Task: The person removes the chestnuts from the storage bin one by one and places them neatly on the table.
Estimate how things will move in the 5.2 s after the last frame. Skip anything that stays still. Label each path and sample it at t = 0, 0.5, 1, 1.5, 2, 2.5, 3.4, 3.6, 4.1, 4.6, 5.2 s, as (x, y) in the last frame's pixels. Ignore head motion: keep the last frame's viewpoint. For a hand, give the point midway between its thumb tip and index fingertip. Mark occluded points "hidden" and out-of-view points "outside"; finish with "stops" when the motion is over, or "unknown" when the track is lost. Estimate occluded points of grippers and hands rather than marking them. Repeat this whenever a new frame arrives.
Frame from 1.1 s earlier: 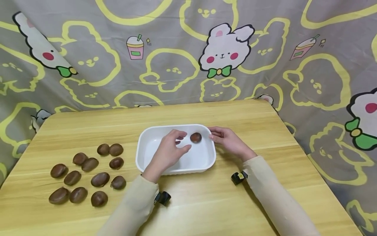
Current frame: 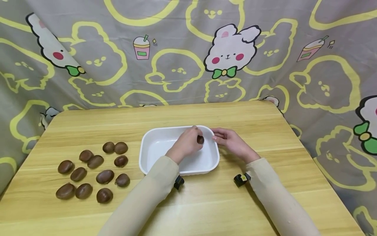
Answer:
brown chestnut: (200, 140) (200, 142) (200, 144) (200, 144) (191, 141) (176, 141) (116, 149) (100, 154) (62, 170) (52, 179) (54, 182)
left hand: (202, 142) (201, 144) (200, 145) (199, 146) (192, 144) (178, 143) (117, 149) (101, 156) (63, 170) (50, 180) (49, 181)

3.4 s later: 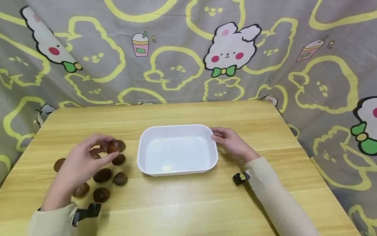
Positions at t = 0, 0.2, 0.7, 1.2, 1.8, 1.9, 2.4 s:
brown chestnut: (114, 147) (98, 153) (59, 169) (48, 178) (50, 181) stops
left hand: (115, 148) (99, 154) (59, 169) (46, 179) stops

